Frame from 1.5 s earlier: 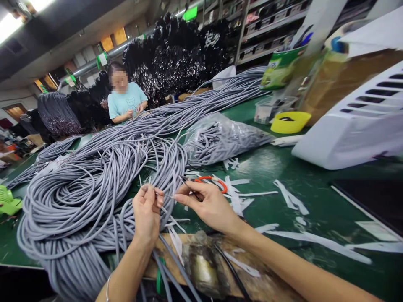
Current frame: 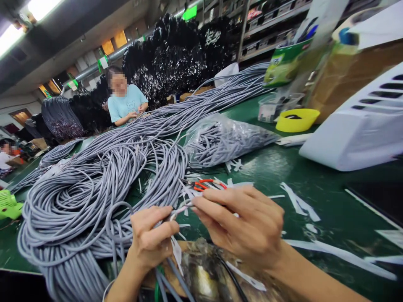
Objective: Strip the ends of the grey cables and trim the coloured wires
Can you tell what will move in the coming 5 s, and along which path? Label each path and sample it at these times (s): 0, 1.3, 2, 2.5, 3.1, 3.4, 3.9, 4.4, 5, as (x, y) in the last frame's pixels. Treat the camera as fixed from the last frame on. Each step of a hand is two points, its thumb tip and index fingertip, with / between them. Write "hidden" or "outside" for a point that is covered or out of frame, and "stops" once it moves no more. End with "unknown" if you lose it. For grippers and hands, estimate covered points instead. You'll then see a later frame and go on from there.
grey cable: (173, 213) (168, 207) (166, 209) (175, 215) (166, 208) (166, 212) (163, 211) (151, 212) (157, 203)
left hand: (165, 223)/(182, 232) (168, 208)/(168, 210) (168, 208)/(169, 213) (178, 217)/(189, 220) (170, 208)/(156, 215) (173, 211)/(158, 216) (174, 210)/(165, 210) (147, 196)/(152, 201) (158, 203)/(167, 204)
right hand: (194, 203)/(190, 201) (188, 202)/(189, 212) (184, 198)/(187, 210) (178, 189)/(186, 198) (182, 203)/(188, 192) (179, 201)/(189, 185) (175, 209)/(175, 212) (170, 214)/(175, 225) (169, 207)/(173, 215)

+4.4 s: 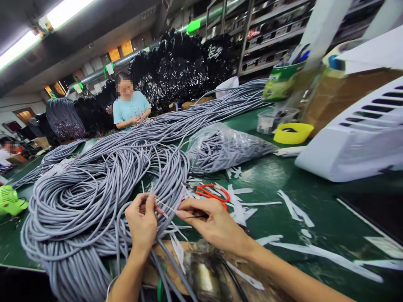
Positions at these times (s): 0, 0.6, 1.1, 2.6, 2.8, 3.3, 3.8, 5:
grey cable: (157, 210) (164, 201) (173, 209) (172, 210) (175, 212) (175, 211) (165, 205) (160, 204)
left hand: (154, 194)/(158, 200) (166, 200)/(173, 203) (175, 205)/(180, 220) (173, 212)/(183, 219) (174, 212)/(181, 219) (173, 213)/(183, 212) (167, 204)/(172, 220) (165, 207)/(168, 222)
right hand: (176, 212)/(180, 223) (176, 205)/(179, 213) (188, 189)/(186, 192) (177, 196)/(188, 209) (180, 201)/(181, 207) (180, 205)/(195, 222) (185, 190)/(185, 205) (182, 209)/(186, 211)

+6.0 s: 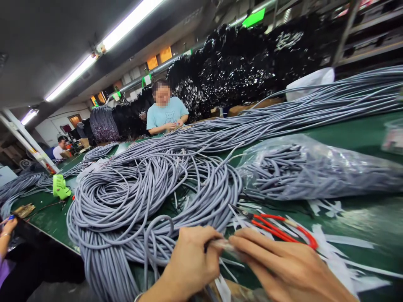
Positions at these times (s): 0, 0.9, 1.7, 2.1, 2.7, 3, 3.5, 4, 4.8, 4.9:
grey cable: (215, 243) (225, 236) (212, 222) (208, 237) (217, 237) (222, 239) (219, 242) (223, 235) (215, 236) (223, 239)
black thread snips: hidden hidden hidden (255, 214) (260, 243) (254, 248) (273, 233) (270, 241) (263, 234) (264, 228)
left hand: (218, 243)/(229, 252) (224, 245)/(240, 241) (223, 230)/(217, 220) (211, 230)/(220, 247) (211, 238)/(235, 263) (213, 242)/(243, 267) (216, 238)/(237, 246) (222, 231)/(228, 255) (214, 221)/(213, 232) (231, 234)/(224, 238)

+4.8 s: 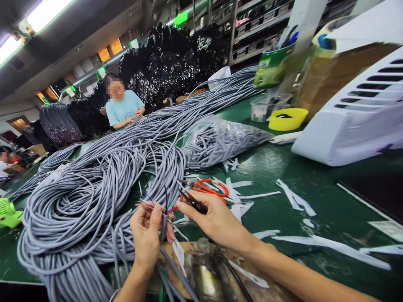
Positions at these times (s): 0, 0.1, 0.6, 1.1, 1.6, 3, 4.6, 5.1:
grey cable: (164, 218) (169, 218) (170, 218) (161, 224) (152, 211) (157, 217) outside hidden
red-handled scissors: (208, 188) (208, 188) (208, 188) (206, 181) (191, 213) (188, 226) (246, 189) (246, 189)
black thread snips: (194, 203) (194, 198) (199, 213) (203, 226) stops
left hand: (160, 206)/(163, 214) (172, 213)/(171, 216) (175, 224)/(179, 214) (166, 226)/(164, 218) (159, 213)/(153, 216) (160, 218)/(157, 220) outside (158, 221)/(160, 220)
right hand: (177, 201)/(190, 215) (176, 199)/(188, 212) (192, 198)/(193, 202) (206, 182)/(203, 181) (173, 202)/(186, 204) (176, 211)/(189, 225) (184, 185)/(181, 186) (190, 178)/(184, 177)

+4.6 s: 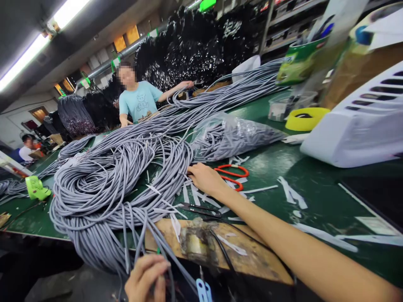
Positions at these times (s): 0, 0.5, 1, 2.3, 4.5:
grey cable: hidden hidden hidden (126, 190) (53, 190)
left hand: (158, 271)/(166, 263) (163, 199)/(165, 199) (181, 193)/(186, 187) (130, 186)/(135, 181) (54, 199)/(67, 190)
right hand: (189, 174)/(187, 175) (195, 168)/(190, 167) (200, 165)/(195, 166) (202, 163)/(196, 163) (161, 183)/(153, 185)

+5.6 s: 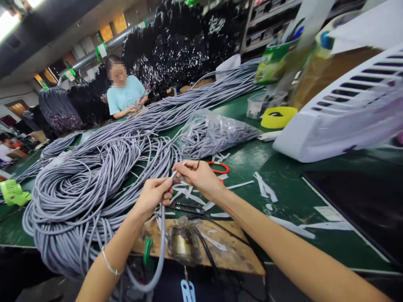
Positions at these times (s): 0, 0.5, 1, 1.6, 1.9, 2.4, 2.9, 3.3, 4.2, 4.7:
grey cable: (171, 179) (168, 183) (158, 179) (161, 181) (162, 181) (156, 181) (160, 182) (163, 183) (153, 182) (161, 182)
left hand: (180, 179)/(179, 187) (170, 188)/(176, 186) (159, 182)/(160, 177) (163, 183)/(163, 178) (164, 184)/(165, 179) (157, 182)/(159, 178) (159, 185)/(163, 179) (164, 187)/(168, 182) (153, 182)/(159, 180) (160, 186)/(164, 181)
right hand: (172, 163)/(175, 173) (163, 175)/(171, 180) (168, 178)/(167, 187) (167, 178)/(170, 190) (166, 179)/(173, 194) (168, 179)/(167, 186) (168, 179)/(167, 188) (167, 180)/(168, 191) (170, 193)/(168, 204) (169, 182)/(168, 189)

